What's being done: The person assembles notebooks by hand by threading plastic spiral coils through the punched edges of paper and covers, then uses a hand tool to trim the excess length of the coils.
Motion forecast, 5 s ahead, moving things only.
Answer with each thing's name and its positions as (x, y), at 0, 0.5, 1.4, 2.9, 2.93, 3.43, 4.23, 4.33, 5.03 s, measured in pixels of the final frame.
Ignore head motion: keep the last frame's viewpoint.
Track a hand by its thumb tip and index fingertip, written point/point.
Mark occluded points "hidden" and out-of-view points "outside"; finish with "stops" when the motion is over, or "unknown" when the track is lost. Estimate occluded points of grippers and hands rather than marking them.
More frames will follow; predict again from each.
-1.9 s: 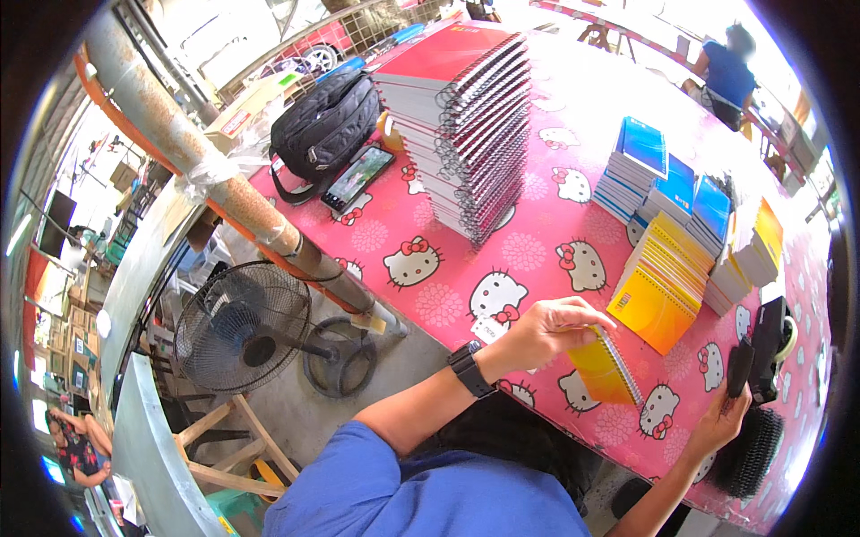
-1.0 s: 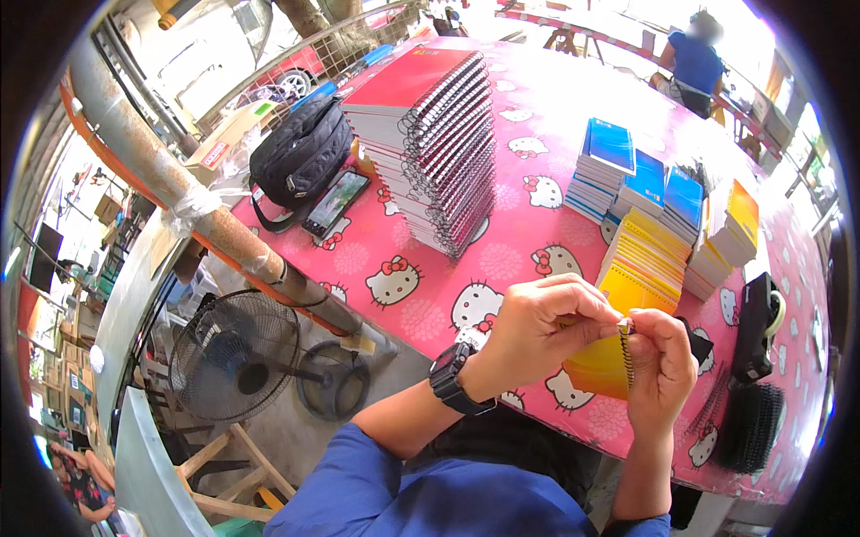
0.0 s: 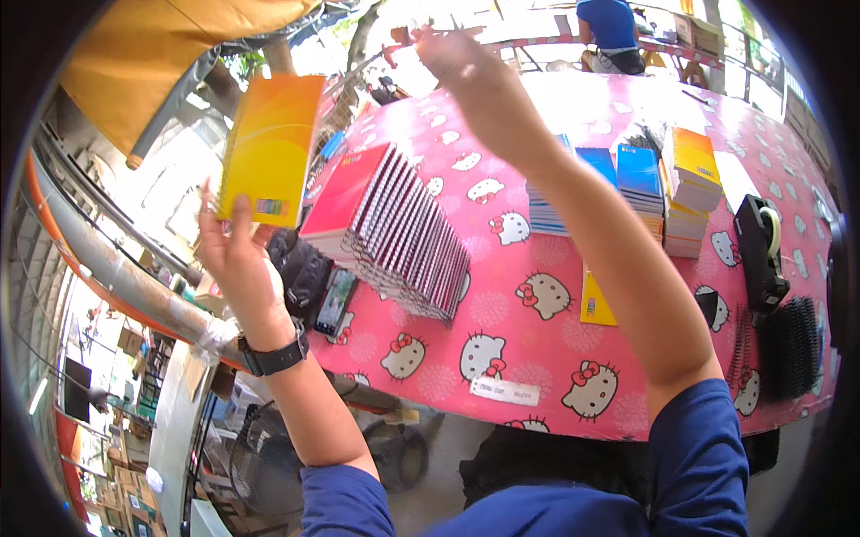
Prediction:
yellow spiral notebook: (271, 150) (408, 225) (499, 307) (499, 307) (499, 307) (472, 320) (438, 322) stops
yellow spiral notebook: (601, 301) (601, 301) (601, 301) (601, 301) (601, 301) (613, 298) (585, 350) (593, 355) (576, 373)
stack of red spiral notebooks: (390, 231) (390, 231) (373, 245) (337, 277) stops
left hand: (255, 192)/(229, 175) (352, 293)/(336, 271) (406, 331)/(399, 325) (338, 364)/(329, 360) (365, 362)/(360, 359) (471, 342)/(464, 312) (581, 344)/(568, 310) (587, 346)/(579, 316) (599, 363)/(611, 352)
right hand: (414, 74)/(417, 50) (435, 198)/(429, 140) (466, 281)/(458, 257) (613, 311)/(610, 286) (622, 306)/(620, 280) (643, 281)/(641, 259) (624, 329)/(625, 325) (630, 324)/(631, 321) (757, 333)/(762, 330)

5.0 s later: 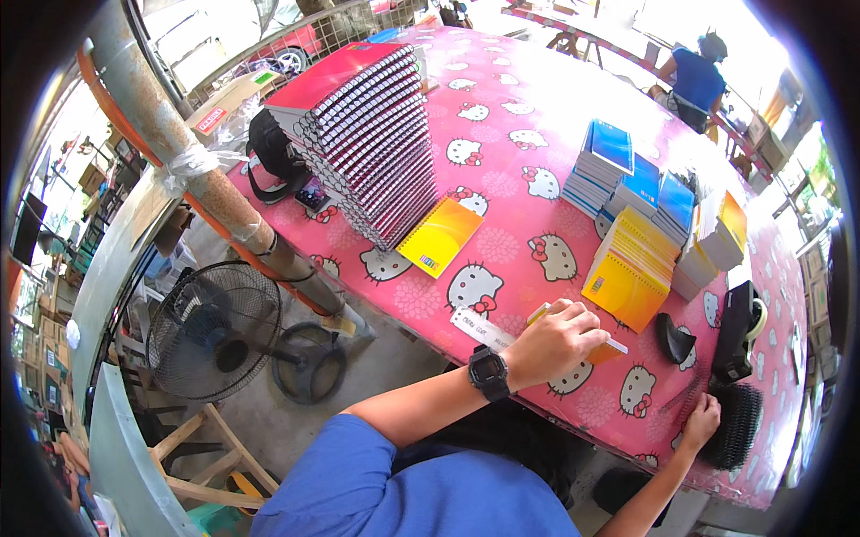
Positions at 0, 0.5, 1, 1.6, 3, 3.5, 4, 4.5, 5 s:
yellow spiral notebook: (591, 341) (599, 346) (598, 347) (564, 324) (577, 334) (583, 344) (584, 353) (583, 360) (590, 340)
black curved hand tool: (675, 341) (675, 341) (675, 341) (675, 341) (625, 365) (626, 349) (629, 346) (600, 334) (645, 318)
black spiral coil: (693, 400) (648, 374) (639, 381) (638, 382) (614, 393) (605, 369) (596, 359) (596, 365) (604, 338)
left hand: (590, 345)/(606, 339) (596, 352)/(600, 341) (591, 355)/(603, 346) (605, 377)/(618, 361) (596, 380)/(599, 354) (574, 346)/(576, 297) (577, 349)/(573, 322) (574, 351)/(572, 325) (576, 341)/(576, 320)
right hand: (705, 396)/(709, 397) (647, 370)/(643, 352) (626, 371)/(625, 362) (647, 362)/(654, 330) (640, 382)/(624, 365) (647, 375)/(622, 351) (630, 355)/(611, 336) (616, 348)/(602, 333) (588, 346)/(602, 321)

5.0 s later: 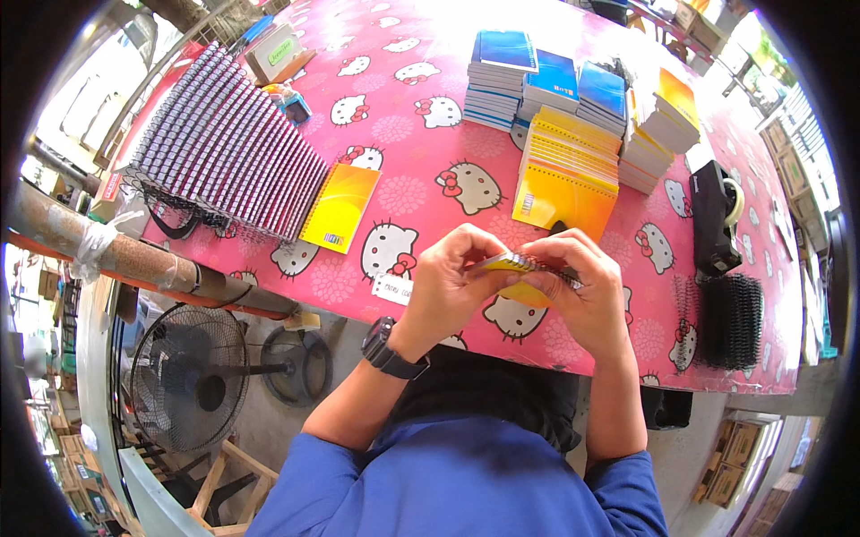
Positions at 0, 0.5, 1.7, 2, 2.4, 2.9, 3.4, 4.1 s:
yellow spiral notebook: (519, 277) (487, 273) (346, 221) (347, 224) (350, 229) (341, 220) stops
black spiral coil: (540, 267) (512, 271) (364, 215) (377, 219) (364, 230) stops
left hand: (510, 279)/(499, 256) (498, 279)/(485, 262) (370, 173)/(369, 162) (399, 210)/(384, 177) (383, 219)/(379, 176) (207, 266)/(193, 266) (234, 228)/(201, 221) (233, 231)/(196, 226)
right hand: (521, 283)/(530, 249) (486, 281)/(501, 256) (526, 232)/(532, 202) (527, 246)/(528, 231) (520, 253)/(520, 241) (531, 248)/(531, 237) (533, 239)/(532, 233) (533, 238)/(531, 231)

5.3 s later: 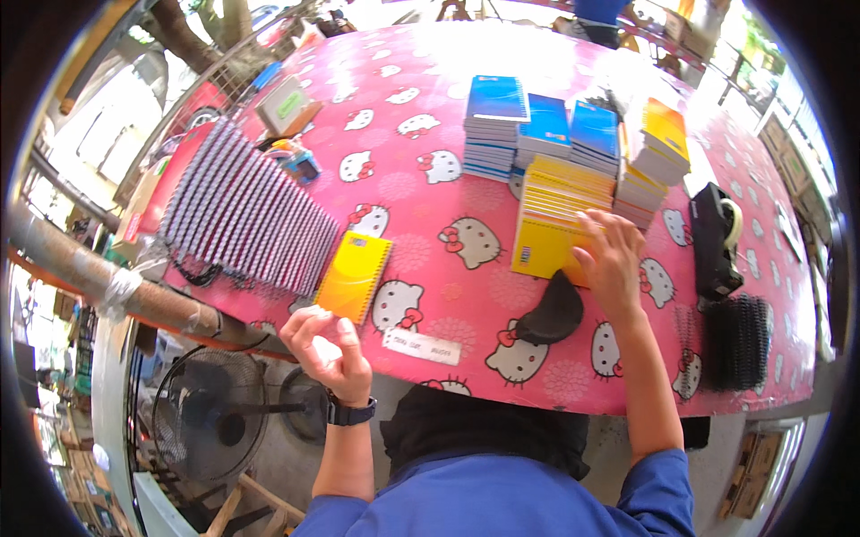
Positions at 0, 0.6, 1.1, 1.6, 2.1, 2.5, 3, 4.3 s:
yellow spiral notebook: (554, 252) (543, 299) (515, 329) (511, 320) (505, 318) (510, 315) (512, 313) (504, 329)
black curved hand tool: (552, 313) (552, 313) (660, 287) (557, 297) stops
left hand: (341, 322)/(324, 314) (509, 299)/(520, 280) (493, 332)/(505, 327) (296, 313)/(291, 311) (225, 288)/(217, 261) (223, 294)/(204, 267) (226, 297)/(197, 277) (249, 282)/(228, 266)
right hand: (582, 250)/(587, 223) (544, 313)/(555, 285) (647, 287)/(663, 262) (556, 332)/(558, 323) (554, 328)/(556, 323) (556, 324)/(559, 320) (557, 321)/(560, 319) (542, 336)/(545, 327)

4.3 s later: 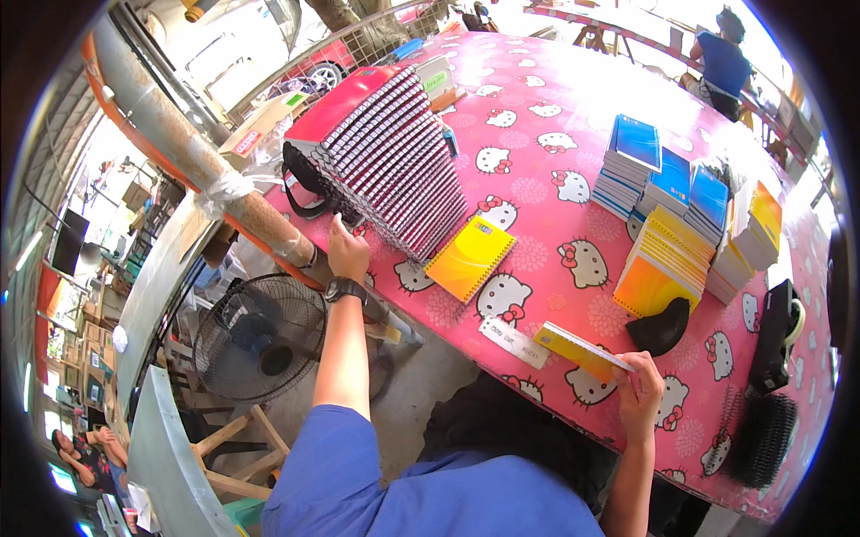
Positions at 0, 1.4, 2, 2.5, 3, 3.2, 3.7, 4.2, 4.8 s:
yellow spiral notebook: (582, 352) (594, 347) (594, 341) (594, 336) (588, 311) (592, 311) (598, 313) (607, 335) (616, 349)
black curved hand tool: (660, 329) (660, 334) (732, 342) (732, 342) (732, 342) (732, 342) (732, 342) (732, 342) (723, 333)
black spiral coil: hidden hidden hidden (738, 393) (662, 355) (666, 352) (669, 358) (655, 379) (657, 415)
left hand: (353, 232)/(338, 211) (609, 359)/(618, 344) (617, 362)/(632, 344) (625, 360)/(625, 352) (642, 351)/(633, 342) (646, 352)/(635, 343) (654, 361)/(644, 347) (632, 372)/(645, 353) (631, 388)/(640, 372)
right hand: (615, 367)/(621, 360) (682, 338)/(699, 323) (740, 391)/(752, 383) (738, 395)/(746, 383) (657, 362)/(657, 347) (658, 359)/(663, 346) (667, 372)/(663, 355) (651, 370)/(653, 346) (707, 335)/(735, 327)

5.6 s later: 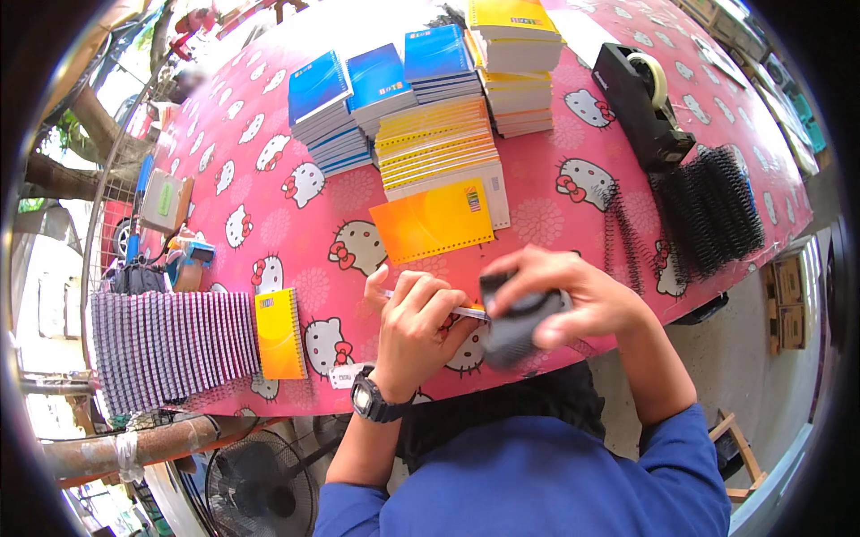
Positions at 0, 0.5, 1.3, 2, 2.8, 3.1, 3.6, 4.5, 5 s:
yellow spiral notebook: (437, 305) (421, 306) (420, 301) (419, 328) (268, 335) (272, 334) (277, 339) stops
yellow unbound notebook: (435, 220) (435, 220) (435, 220) (435, 220) (435, 220) (435, 220) (439, 183) (438, 302) (434, 296)
black curved hand tool: (517, 320) (486, 281) (447, 305) (496, 246) (496, 246) (518, 246) (580, 167) stops
black spiral coil: (571, 344) (491, 329) (513, 328) (443, 315) (244, 337) (249, 337) (256, 341) stops
left hand: (473, 316)/(463, 305) (451, 314)/(393, 267) (459, 318)/(430, 297) (440, 324)/(412, 313) (267, 360)/(245, 357) (294, 354)/(263, 346) (357, 303)/(334, 282) (409, 313)/(407, 276) (428, 314)/(425, 280)
right hand: (531, 325)/(508, 287) (503, 319)/(484, 286) (461, 327)/(448, 288) (427, 336)/(427, 307) (473, 302)/(443, 248) (518, 269)/(498, 246) (467, 169)/(467, 140) (478, 312)/(471, 285) (457, 283)/(460, 276)

